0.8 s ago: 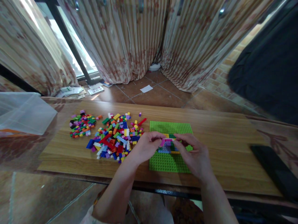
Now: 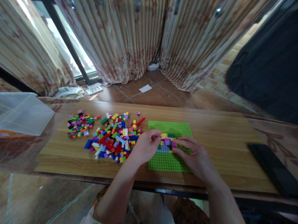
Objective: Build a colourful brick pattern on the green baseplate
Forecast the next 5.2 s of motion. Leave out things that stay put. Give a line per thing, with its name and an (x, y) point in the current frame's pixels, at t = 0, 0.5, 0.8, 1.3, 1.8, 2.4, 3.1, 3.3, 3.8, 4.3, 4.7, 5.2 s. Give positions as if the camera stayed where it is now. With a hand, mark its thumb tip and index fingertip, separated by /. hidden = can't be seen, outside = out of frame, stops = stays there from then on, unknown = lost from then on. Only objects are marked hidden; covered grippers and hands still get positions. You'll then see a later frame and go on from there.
small yellow brick: hidden hidden hidden (133, 155) (133, 155) (133, 155) (133, 155) (133, 155) (155, 141) (172, 144) (169, 146) (170, 146)
left hand: (160, 139)/(164, 138) (160, 140)/(164, 137) (160, 140)/(165, 137) (167, 145)/(177, 145) (166, 145)/(175, 146) (147, 128)/(154, 125) (112, 121)/(113, 117) (114, 121)/(115, 117) (142, 128)/(144, 126) (158, 137)/(163, 138) (163, 143)/(168, 143) (165, 146)/(169, 142)
right hand: (174, 148)/(171, 142) (173, 147)/(171, 140) (174, 145)/(171, 140) (174, 145)/(172, 140) (173, 145)/(171, 141) (183, 136)/(180, 135) (132, 159)/(130, 154) (133, 157)/(129, 154) (156, 144)/(152, 139) (175, 145)/(172, 142) (171, 147)/(168, 143) (172, 145)/(169, 141)

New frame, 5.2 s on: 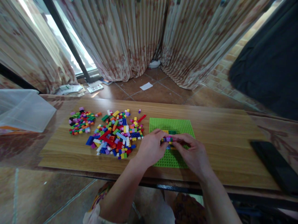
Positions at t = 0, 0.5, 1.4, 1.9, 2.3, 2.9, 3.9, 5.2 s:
small white brick: (143, 138) (143, 138) (143, 138) (143, 138) (143, 138) (142, 139) (154, 135) (166, 143)
left hand: (166, 142)/(170, 139) (166, 142)/(169, 140) (167, 142)/(170, 139) (146, 122)/(150, 122) (123, 115)/(127, 115) (126, 118)/(129, 117) (155, 132)/(155, 132) (161, 149)/(169, 149)
right hand: (173, 142)/(170, 138) (173, 140)/(173, 137) (172, 141)/(172, 138) (182, 132)/(181, 131) (146, 145)/(141, 146) (142, 139)/(140, 137) (154, 138)/(152, 135) (168, 142)/(167, 143)

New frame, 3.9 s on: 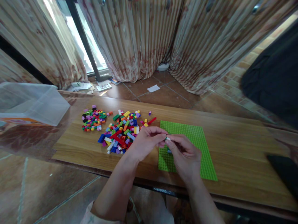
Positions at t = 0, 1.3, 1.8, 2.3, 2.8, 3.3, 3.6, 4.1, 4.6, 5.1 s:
small white brick: (168, 139) (177, 147) (178, 147) hidden hidden hidden hidden hidden hidden hidden
left hand: (170, 136)/(169, 136) (173, 153)/(181, 154) (173, 154)/(181, 154) (168, 140)/(171, 137) (172, 140)/(177, 135) (172, 140)/(179, 134) (172, 140)/(178, 134) (174, 139)/(179, 130) (176, 140)/(181, 132) (170, 138)/(174, 131)
right hand: (167, 141)/(166, 139) (179, 146)/(178, 148) (179, 146)/(177, 149) (199, 138)/(197, 138) (191, 140)/(187, 137) (189, 139)/(184, 138) (188, 139)/(184, 138) (184, 140)/(179, 138) stops

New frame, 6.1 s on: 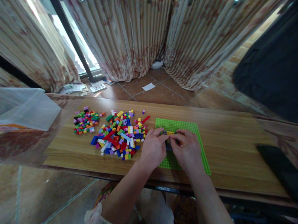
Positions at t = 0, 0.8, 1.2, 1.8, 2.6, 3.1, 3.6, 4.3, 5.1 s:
long white brick: hidden hidden hidden hidden hidden (131, 141) (146, 134) (156, 141) (172, 141)
left hand: (162, 140)/(170, 138) (167, 138)/(172, 135) (170, 137)/(173, 138) (171, 139)/(173, 139) (122, 116)/(126, 114) (121, 118)/(126, 116) (144, 128)/(147, 126) (156, 137)/(158, 127) (162, 139)/(166, 131)
right hand: (173, 137)/(169, 138) (187, 134)/(184, 136) (180, 137)/(177, 140) (180, 138)/(178, 140) (140, 143)/(138, 141) (134, 144)/(131, 140) (147, 137)/(144, 132) (154, 145)/(153, 133) (171, 145)/(170, 136)

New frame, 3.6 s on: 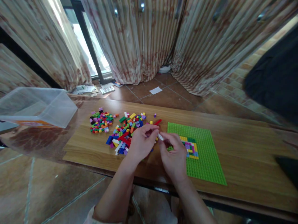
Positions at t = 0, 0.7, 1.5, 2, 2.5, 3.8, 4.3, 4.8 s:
long white brick: (161, 137) (170, 144) (185, 145) (193, 145) (190, 146) (185, 144) stops
left hand: (158, 131)/(161, 129) (171, 140)/(172, 131) (175, 143)/(179, 136) (181, 143)/(187, 138) (182, 143)/(188, 141) (174, 144)/(184, 145) stops
right hand: (162, 140)/(158, 135) (168, 148)/(168, 136) (184, 150)/(183, 140) (190, 148)/(190, 141) (188, 149)/(187, 142) (186, 147)/(184, 142) stops

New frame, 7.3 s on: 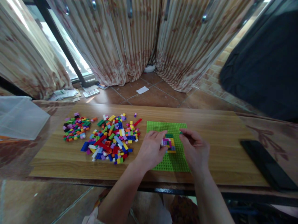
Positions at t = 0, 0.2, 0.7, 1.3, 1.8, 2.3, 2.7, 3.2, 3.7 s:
small green brick: (181, 133) (178, 134) (174, 136) (168, 135) (177, 134) hidden hidden hidden hidden
long blue brick: (131, 138) (131, 138) (131, 138) (131, 138) (131, 138) (131, 138) (131, 138) (130, 139) (142, 136)
left hand: (167, 147)/(169, 133) (166, 146)/(169, 133) (158, 147)/(168, 134) (159, 145)/(167, 134) (157, 142)/(165, 131) (124, 121)/(123, 115) (107, 120)/(105, 116) (104, 121)/(104, 118) (139, 132)/(144, 132)
right hand: (180, 135)/(179, 132) (178, 136)/(177, 134) (174, 137)/(173, 135) (170, 139)/(169, 137) (179, 135)/(176, 134) (144, 147)/(139, 147) (134, 144)/(131, 144) (133, 140)/(132, 138) (145, 138)/(143, 136)

